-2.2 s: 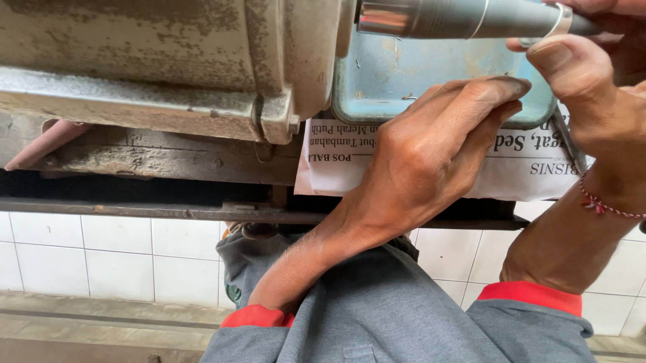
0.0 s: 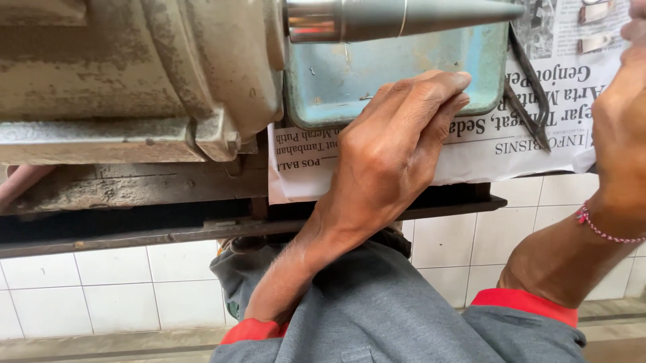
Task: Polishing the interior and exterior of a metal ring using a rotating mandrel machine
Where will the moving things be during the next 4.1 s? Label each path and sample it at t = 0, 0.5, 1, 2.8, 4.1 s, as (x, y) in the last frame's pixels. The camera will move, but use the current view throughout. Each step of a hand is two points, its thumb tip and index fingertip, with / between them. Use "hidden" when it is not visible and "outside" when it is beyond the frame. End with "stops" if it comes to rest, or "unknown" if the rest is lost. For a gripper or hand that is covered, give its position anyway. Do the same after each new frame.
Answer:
left hand: (457, 102)/(462, 82) (461, 101)/(465, 83) (458, 103)/(464, 86) (448, 117)/(458, 99) (455, 92)/(455, 79)

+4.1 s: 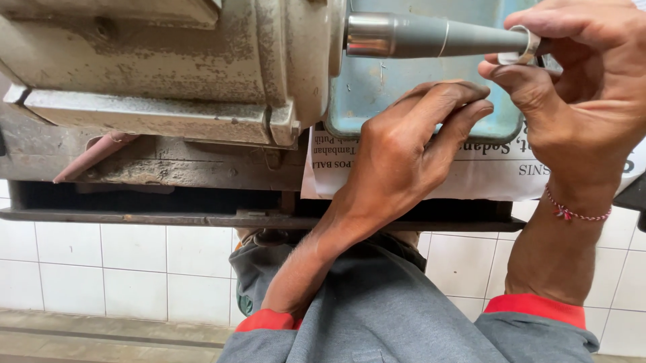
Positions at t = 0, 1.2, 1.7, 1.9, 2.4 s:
silver metal ring: (524, 45) (503, 43) stops
left hand: (481, 111)/(481, 100) (479, 114)/(476, 106) (483, 93)/(485, 57) (491, 85)/(484, 40) (501, 81)/(497, 47)
right hand: (486, 59)/(542, 24) (479, 51)/(523, 23) (490, 54)/(526, 22) (493, 63)/(521, 20) (500, 61)/(520, 16)

